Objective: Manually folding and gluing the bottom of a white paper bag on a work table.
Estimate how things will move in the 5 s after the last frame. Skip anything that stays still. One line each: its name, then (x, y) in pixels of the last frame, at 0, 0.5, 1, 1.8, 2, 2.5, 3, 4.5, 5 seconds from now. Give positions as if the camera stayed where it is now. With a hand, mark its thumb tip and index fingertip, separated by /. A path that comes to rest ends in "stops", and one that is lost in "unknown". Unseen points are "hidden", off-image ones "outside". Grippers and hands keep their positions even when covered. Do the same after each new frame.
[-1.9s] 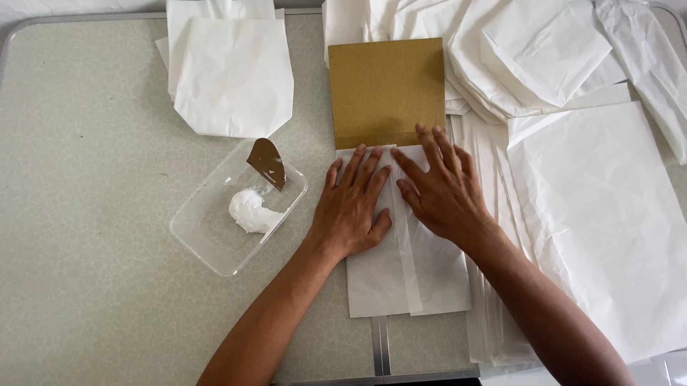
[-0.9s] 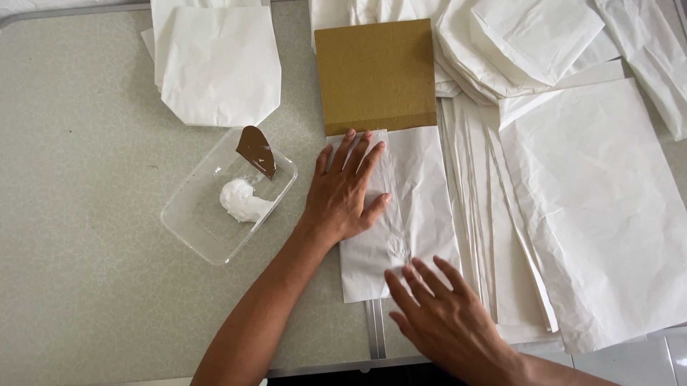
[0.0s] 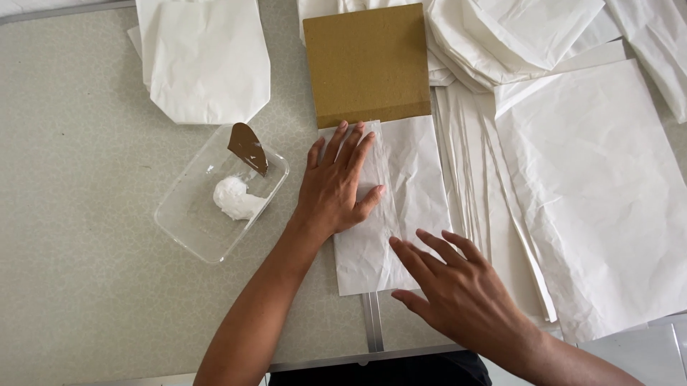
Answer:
clear plastic tub with white glue and a brown spreader: (222, 193) (222, 193) (222, 193) (222, 193) (222, 193) (222, 193) (222, 193) (222, 193) (206, 189)
left hand: (381, 187)/(371, 135) (383, 186)/(369, 134) (390, 193)/(378, 165) (378, 264)/(376, 261) (377, 265)/(374, 264) (399, 290)/(399, 248) (354, 238)/(376, 207) (349, 216)/(335, 215) (338, 208)/(336, 205)
right hand: (393, 296)/(393, 242) (397, 306)/(397, 268) (420, 257)/(411, 200) (425, 252)/(427, 254) (423, 275)/(435, 272) (424, 249)/(447, 219) (396, 239)/(395, 201) (362, 201)/(366, 184) (279, 175)/(270, 154)

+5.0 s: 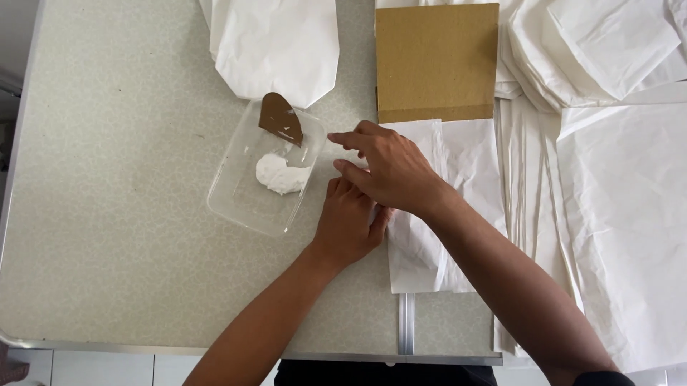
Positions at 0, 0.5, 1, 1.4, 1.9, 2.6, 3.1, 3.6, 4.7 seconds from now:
white paper bag wrapped around a brown cardboard template: (442, 178) (447, 179) (443, 188) (417, 175) (422, 176) (428, 170) (446, 175) (470, 177) (597, 196)
left hand: (389, 205)/(384, 202) (401, 213)/(390, 198) (412, 223)/(387, 188) (415, 302)/(428, 239) (427, 261)/(423, 247) (426, 200)/(424, 161) (438, 229)/(437, 175) (473, 244)/(471, 208) (455, 220)/(447, 205)
right hand: (341, 165)/(332, 142) (464, 120)/(506, 109) (488, 126)/(499, 102) (443, 247)/(450, 229) (414, 299)/(417, 274) (465, 297)/(463, 254) (494, 256)/(500, 243) (519, 235)/(541, 220) outside

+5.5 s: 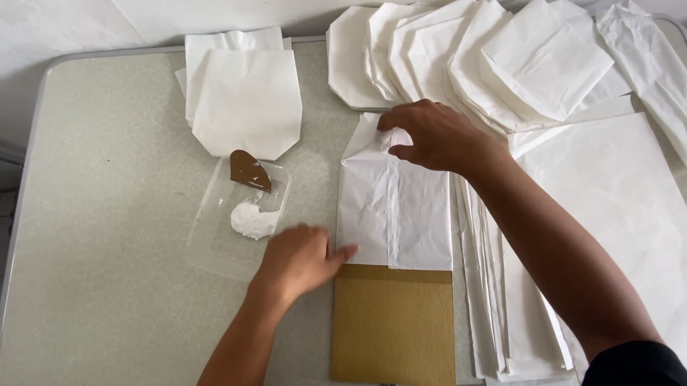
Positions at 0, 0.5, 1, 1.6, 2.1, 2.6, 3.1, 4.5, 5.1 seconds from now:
left hand: (349, 246)/(326, 261) (390, 189)/(374, 190) (385, 186)/(367, 191) (386, 188)/(367, 192) (380, 193)/(367, 193) (368, 202)/(370, 174) (368, 189)/(378, 176) (384, 186)/(379, 168) (366, 168)/(358, 143)
right hand: (393, 148)/(381, 130) (411, 116)/(405, 118) (363, 106)/(391, 121) (365, 139)/(385, 154) (392, 220)/(395, 194) (391, 221)/(388, 193) (424, 190)/(422, 182) (441, 173)/(465, 140) (459, 168)/(470, 139)

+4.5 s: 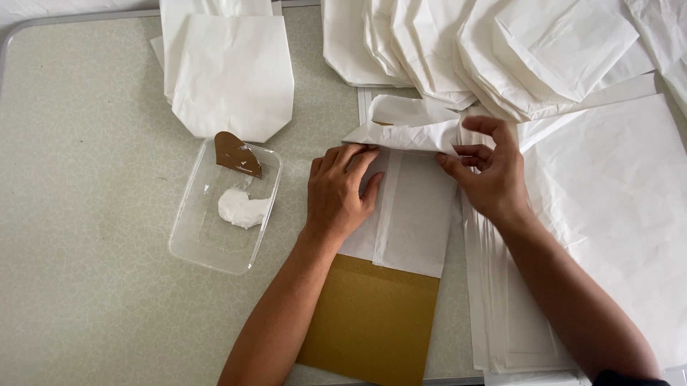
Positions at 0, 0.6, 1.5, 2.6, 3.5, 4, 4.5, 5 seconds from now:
white paper bag wrapped around a brown cardboard template: (392, 209) (396, 207) (405, 235) (522, 254) (386, 214) stops
left hand: (381, 173)/(376, 152) (362, 154)/(354, 126) (369, 190)/(354, 159) (582, 199)/(614, 142) (384, 211)/(383, 188) (349, 282)/(364, 270) (373, 332)/(356, 276) (338, 316)/(335, 336)
right hand: (443, 158)/(471, 122) (463, 153)/(476, 121) (466, 196)/(468, 127) (607, 196)/(588, 134) (445, 255)/(438, 228) (458, 279)/(437, 257) (439, 290)/(446, 262) (465, 295)/(472, 307)

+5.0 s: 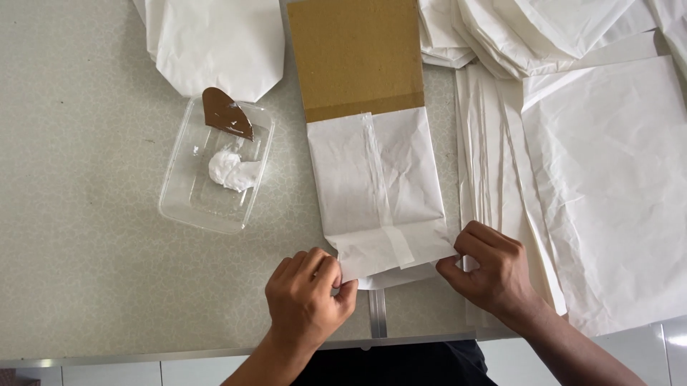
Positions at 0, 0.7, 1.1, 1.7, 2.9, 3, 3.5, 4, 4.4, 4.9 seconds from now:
left hand: (330, 274)/(327, 291) (368, 317)/(352, 247) (361, 211)/(372, 209) (360, 206)/(375, 206) (366, 214)/(377, 189) (367, 212)/(376, 187) (367, 211)/(375, 183) (369, 213)/(368, 197) (368, 211)/(372, 198) (372, 209)/(374, 200)
right hand: (456, 253)/(463, 264) (427, 284)/(441, 284) (388, 290)/(379, 277) (406, 238)/(375, 220) (410, 201)/(402, 165) (408, 201)/(402, 169) (410, 206)/(401, 174) (385, 175)/(387, 168) (388, 167)/(382, 164) (381, 172)/(378, 165)

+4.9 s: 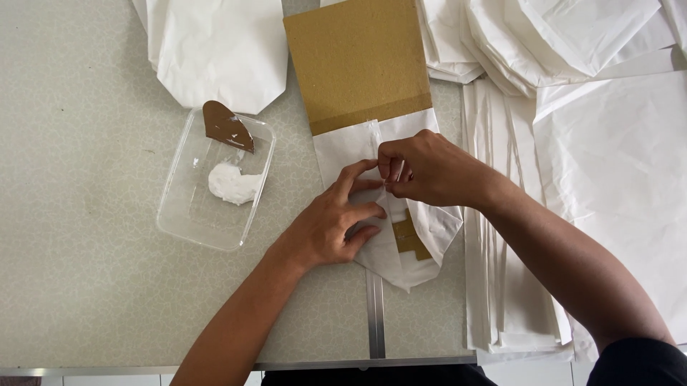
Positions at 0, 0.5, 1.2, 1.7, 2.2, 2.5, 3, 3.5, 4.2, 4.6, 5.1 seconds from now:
left hand: (379, 228)/(381, 219) (384, 228)/(388, 220) (372, 224)/(383, 218) (371, 220)/(377, 211) (385, 246)/(382, 207) (392, 241)/(395, 221) (391, 240)/(396, 220) (388, 244)/(401, 209) (377, 243)/(401, 211) stops
right hand: (390, 190)/(386, 182) (396, 187)/(393, 173) (414, 211)/(417, 190) (411, 217)/(414, 209) (410, 244)/(403, 220) (403, 272)/(401, 262) (400, 300)/(414, 292) (394, 299)/(396, 275) (416, 188)/(411, 179) (401, 183)/(404, 182) (394, 186)/(404, 179)

